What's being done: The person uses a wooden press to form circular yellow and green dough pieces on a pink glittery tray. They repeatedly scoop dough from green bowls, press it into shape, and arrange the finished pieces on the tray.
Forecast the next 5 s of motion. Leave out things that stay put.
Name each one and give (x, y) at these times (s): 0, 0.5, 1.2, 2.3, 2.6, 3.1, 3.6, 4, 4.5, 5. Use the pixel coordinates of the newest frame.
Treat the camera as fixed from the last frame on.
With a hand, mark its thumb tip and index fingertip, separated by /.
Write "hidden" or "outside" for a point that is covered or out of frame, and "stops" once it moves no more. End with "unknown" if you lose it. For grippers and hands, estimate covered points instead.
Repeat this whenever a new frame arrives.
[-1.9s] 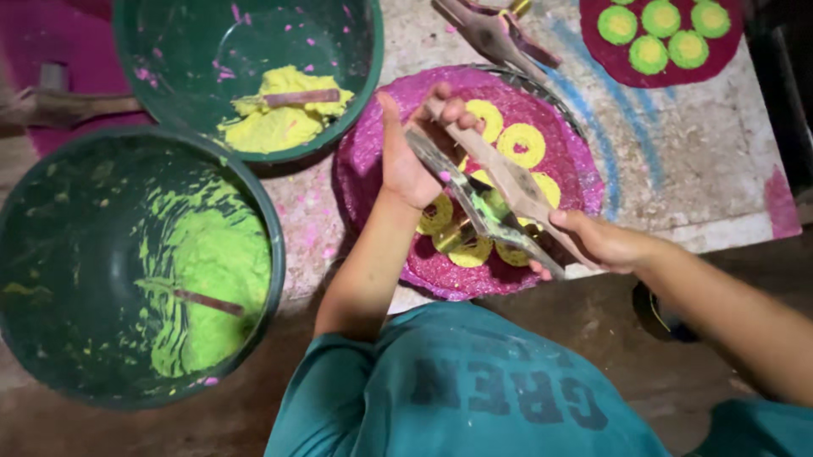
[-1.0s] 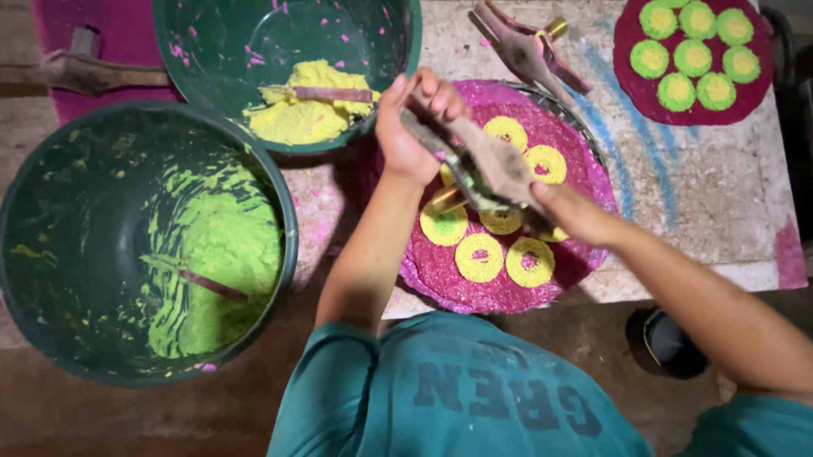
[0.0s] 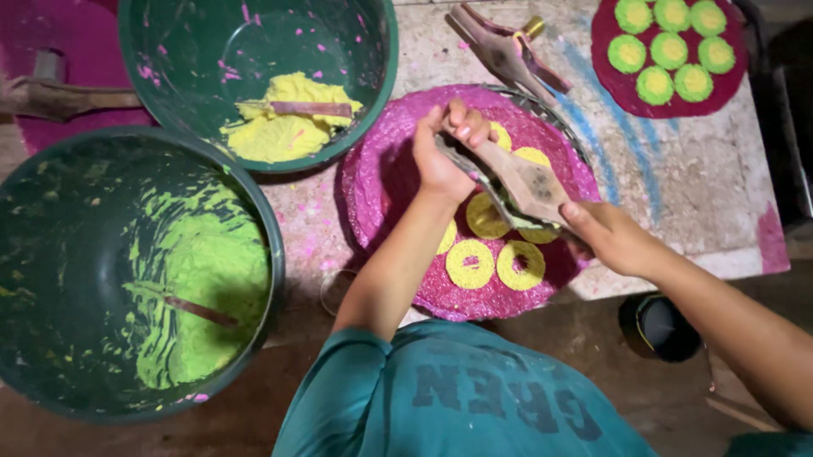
wooden dough press with brass nozzle: (527, 188) (531, 185) (493, 236) (554, 238) (555, 220) outside outside (16, 390) outside outside
wooden spatula with green dough: (191, 308) (191, 308) (191, 308) (191, 308) (191, 308) (191, 308) (191, 308) (191, 308) (158, 235) (196, 335)
left hand: (435, 108)/(451, 126) (444, 105)/(459, 126) (412, 157)/(426, 177) (481, 149)/(497, 174) (489, 281)/(514, 233) outside/(439, 441) outside/(183, 456) (72, 377)/(39, 361) (17, 376)/outside outside
right hand: (567, 204)/(567, 237) (557, 207)/(558, 216) (525, 256)/(519, 255) (581, 265)/(581, 266) (588, 281)/(580, 249) outside (295, 405)/(279, 377) (149, 282)/(125, 253) (195, 234)/(177, 230) (225, 330)/(197, 326)

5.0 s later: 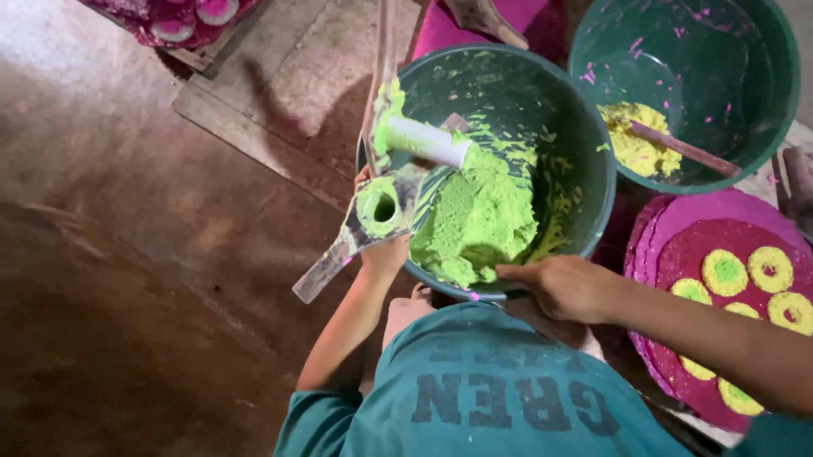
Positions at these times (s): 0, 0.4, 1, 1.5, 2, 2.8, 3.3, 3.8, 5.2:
wooden dough press with brass nozzle: (381, 203) (462, 221) (467, 206) (466, 199) (425, 162) (432, 146) (430, 181) (444, 193) (565, 235)
wooden spatula with green dough: (498, 272) (559, 238) (517, 206) (514, 201) (494, 144) (520, 193) (506, 204) (568, 211) hidden
left hand: (412, 193)/(395, 173) (456, 225)/(455, 171) (462, 232)/(456, 171) (466, 229)/(461, 163) (432, 160)/(410, 120) (437, 143)/(412, 87) (455, 206)/(462, 168) (449, 210)/(457, 148) (533, 279)/(550, 256)
right hand: (535, 288)/(501, 266) (581, 250)/(552, 240) (558, 248)/(541, 228) (557, 238)/(550, 219) (558, 207)/(541, 159) (541, 211)/(525, 195) (578, 237)/(559, 211) (500, 225)/(499, 210) (726, 223)/(704, 152)

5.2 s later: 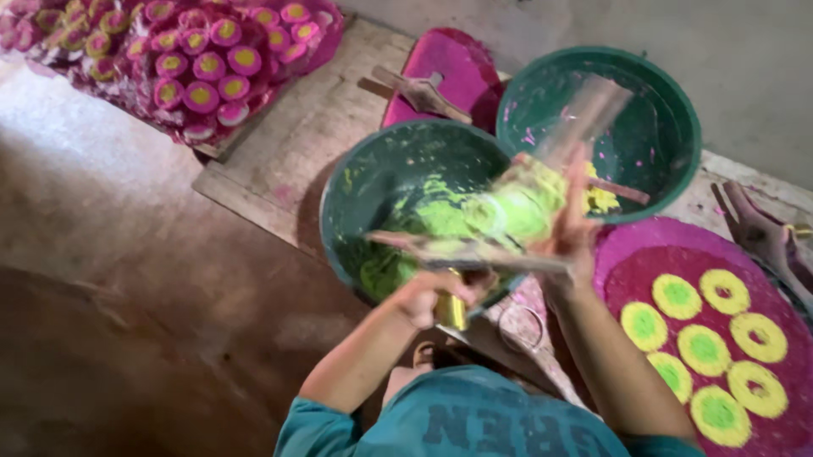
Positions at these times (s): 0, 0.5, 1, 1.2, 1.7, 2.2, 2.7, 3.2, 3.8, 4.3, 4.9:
wooden dough press with brass nozzle: (476, 248) (682, 442) (786, 455) outside outside (795, 431) (773, 416) (749, 401) outside outside outside
dark red mat with yellow-rimmed dough rounds: (703, 349) (703, 349) (703, 349) (701, 365) (662, 360) (713, 356) stops
round tray stacked with pink glittery mats: (696, 333) (696, 333) (696, 333) (697, 349) (666, 347) (673, 353) stops
left hand: (462, 293)/(477, 272) (670, 452)/(670, 426) (741, 448)/(738, 405) (675, 401)/(643, 347) (581, 336)/(578, 298) (728, 303)/(747, 291) (681, 301)/(709, 304) (655, 286)/(684, 296) (739, 300)/(766, 311) (775, 294)/(800, 305) (783, 285)/(798, 297)
right hand: (578, 217)/(567, 169) outside outside outside outside outside outside (807, 443)/outside outside outside outside

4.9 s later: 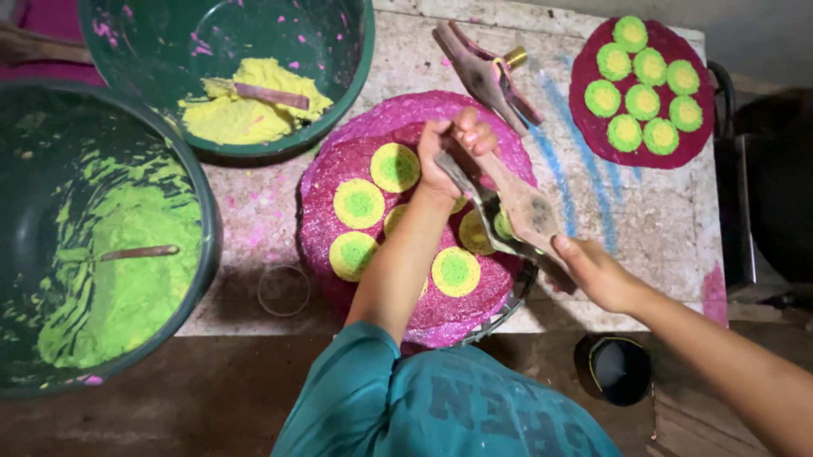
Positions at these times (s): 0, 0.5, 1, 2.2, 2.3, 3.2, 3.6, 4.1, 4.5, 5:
wooden dough press with brass nozzle: (527, 216) (545, 124) (450, 29) (437, 48) stops
dark red mat with yellow-rimmed dough rounds: (409, 225) (409, 225) (409, 225) (401, 222) (402, 219) (420, 204) (457, 212) (637, 221) (651, 192) (654, 164)
thin white guide ring: (283, 291) (283, 291) (283, 291) (283, 291) (283, 291) (283, 291) (283, 291) (283, 291) (294, 284) (308, 276)
left hand: (445, 125)/(460, 132) (392, 88)/(425, 72) (300, 273)/(306, 257) (310, 218)/(312, 194) (313, 223)/(311, 196) (338, 203)/(324, 200) (407, 182)/(400, 177) (618, 161)/(613, 156) (629, 151)/(627, 132) (352, 289)/(336, 282)
right hand: (562, 233)/(554, 272) (593, 158)/(555, 155) (459, 60)/(498, 20) (506, 200)/(513, 199) (507, 196)/(515, 194) (522, 179)/(523, 173) (570, 187)/(569, 184) (766, 236)/(763, 234) (728, 243)/(743, 232) (619, 174)/(624, 157)

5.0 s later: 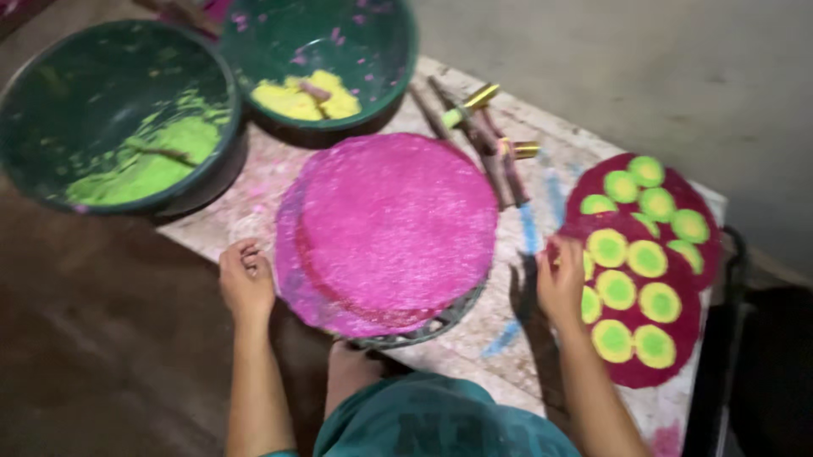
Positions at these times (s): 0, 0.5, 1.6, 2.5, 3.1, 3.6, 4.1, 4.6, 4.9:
wooden dough press with brass nozzle: (457, 117) (479, 123) (403, 251) (374, 207) (379, 200) (407, 223) (504, 217) (514, 225) (502, 222)
round tray stacked with pink glittery mats: (387, 237) (387, 237) (387, 237) (387, 237) (387, 237) (387, 237) (387, 237) (414, 229) (410, 219)
thin white guide ring: (256, 237) (265, 240) hidden (335, 218) (335, 218) (335, 218) (311, 179) (251, 120) (251, 120)
left hand: (264, 252)/(254, 239) (252, 243)/(238, 232) (343, 140)/(360, 141) (262, 134)/(283, 140) (278, 124)/(296, 136) (308, 157)/(332, 158) (356, 241)/(349, 173) (315, 192)/(312, 166) (339, 223)/(341, 202)
right hand: (544, 254)/(551, 239) (507, 141)/(510, 137) (435, 268)/(405, 288) (383, 205)/(410, 251) (378, 198)/(395, 222) (426, 219)/(434, 260) (518, 250)/(468, 260) (527, 264)/(479, 264) (514, 257)/(470, 256)

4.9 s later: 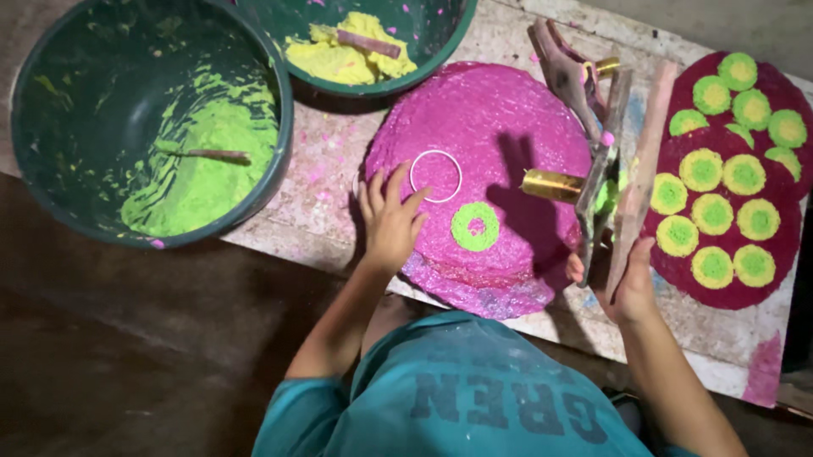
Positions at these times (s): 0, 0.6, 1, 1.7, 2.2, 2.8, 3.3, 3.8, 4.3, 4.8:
wooden dough press with brass nozzle: (619, 193) (538, 202) (456, 176) (452, 167) (545, 182) (625, 243) (376, 417) (283, 455) (155, 295) outside
wooden spatula with green dough: (210, 154) (210, 154) (210, 154) (210, 154) (210, 154) (210, 154) (210, 154) (210, 154) (210, 154) (222, 169)
round tray stacked with pink glittery mats: (480, 188) (483, 206) stops
thin white guide ring: (436, 176) (436, 176) (436, 176) (436, 176) (424, 203) (454, 157) (437, 165) stops
left hand: (422, 217)/(422, 193) (432, 184)/(424, 148) (359, 111)/(376, 132) (372, 103)/(381, 125) (444, 204)/(430, 151) (469, 210)/(477, 124) (354, 418)/(407, 402) (268, 383)/(283, 372) (193, 321)/(223, 311) outside
right hand: (658, 243)/(585, 237) (578, 222)/(540, 254) (491, 186)/(506, 217) (484, 178)/(494, 187) (587, 198)/(572, 233) (616, 299)/(579, 298) outside/(462, 389) outside (217, 273)/(165, 251) (167, 187)/(159, 167)

